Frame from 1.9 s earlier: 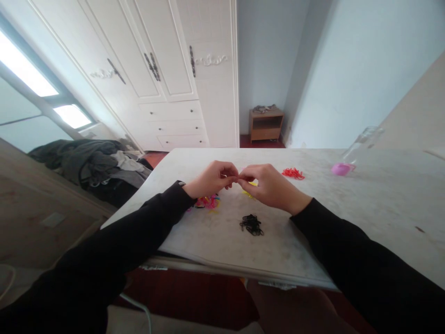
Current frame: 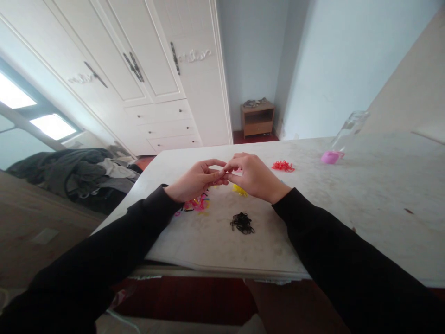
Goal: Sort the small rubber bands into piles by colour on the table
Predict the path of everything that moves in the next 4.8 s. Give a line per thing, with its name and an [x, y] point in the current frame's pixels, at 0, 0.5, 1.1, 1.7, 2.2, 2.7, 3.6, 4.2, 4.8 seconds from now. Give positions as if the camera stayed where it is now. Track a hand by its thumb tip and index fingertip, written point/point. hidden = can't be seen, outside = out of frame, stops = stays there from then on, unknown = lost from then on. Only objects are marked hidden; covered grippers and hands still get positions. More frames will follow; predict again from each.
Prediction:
pink rubber band: [225, 173] [226, 173] [240, 165] [240, 172] [240, 171] hidden hidden hidden hidden
red rubber band: hidden hidden hidden hidden hidden hidden hidden [251, 162] [287, 159]
left hand: [228, 173]/[228, 169] [229, 176]/[228, 171] [228, 172]/[224, 169] [228, 169]/[221, 166] stops
right hand: [225, 175]/[221, 178] [230, 173]/[228, 175] [245, 162]/[243, 164] [243, 162]/[241, 164] [248, 176]/[240, 178] [250, 171]/[243, 173] [249, 175]/[241, 176] [260, 161]/[253, 166] [290, 156]/[289, 159]

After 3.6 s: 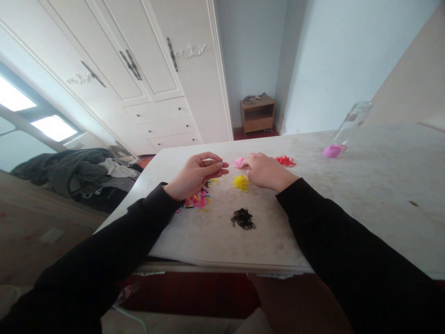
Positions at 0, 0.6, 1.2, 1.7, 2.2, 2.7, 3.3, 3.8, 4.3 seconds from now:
red rubber band: hidden [251, 157] [288, 154] hidden hidden hidden hidden hidden hidden
blue rubber band: hidden hidden hidden hidden hidden hidden [225, 165] [244, 157] [282, 180]
left hand: [226, 164]/[220, 163] [225, 164]/[219, 162] [225, 164]/[219, 162] [225, 164]/[219, 162] [224, 161]/[218, 161] [224, 161]/[218, 159] [230, 167]/[224, 162] [229, 168]/[225, 161] [214, 158]/[211, 154]
right hand: [249, 171]/[241, 172] [260, 156]/[253, 161] [291, 151]/[290, 153] [253, 160]/[248, 165] [237, 180]/[225, 179] [248, 172]/[239, 163] [234, 165]/[226, 161] [247, 159]/[243, 159] [284, 179]/[287, 180]

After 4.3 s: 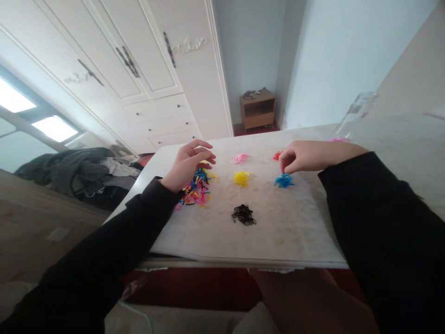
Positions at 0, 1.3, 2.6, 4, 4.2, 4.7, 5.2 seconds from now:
left hand: [213, 154]/[210, 151] [202, 178]/[211, 175] [208, 166]/[209, 164] [214, 168]/[214, 164] [208, 159]/[206, 153] [216, 170]/[214, 164] [214, 169]/[214, 164]
right hand: [285, 174]/[288, 175] [281, 168]/[275, 170] [278, 170]/[273, 171] stops

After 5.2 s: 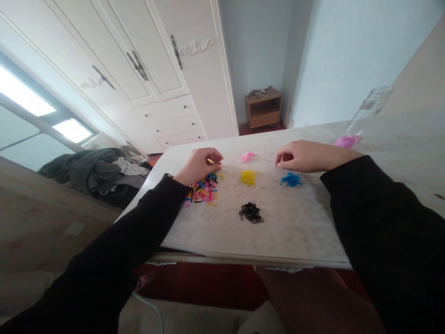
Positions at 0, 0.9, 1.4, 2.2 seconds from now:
yellow rubber band: [211, 161] [207, 157] [219, 165] [242, 171]
left hand: [221, 168]/[221, 163] [223, 161]/[218, 154] [236, 167]/[226, 158] [243, 175]/[234, 169]
right hand: [282, 167]/[278, 168] [278, 165]/[274, 166] [251, 191]/[232, 181] [262, 151]/[262, 153]

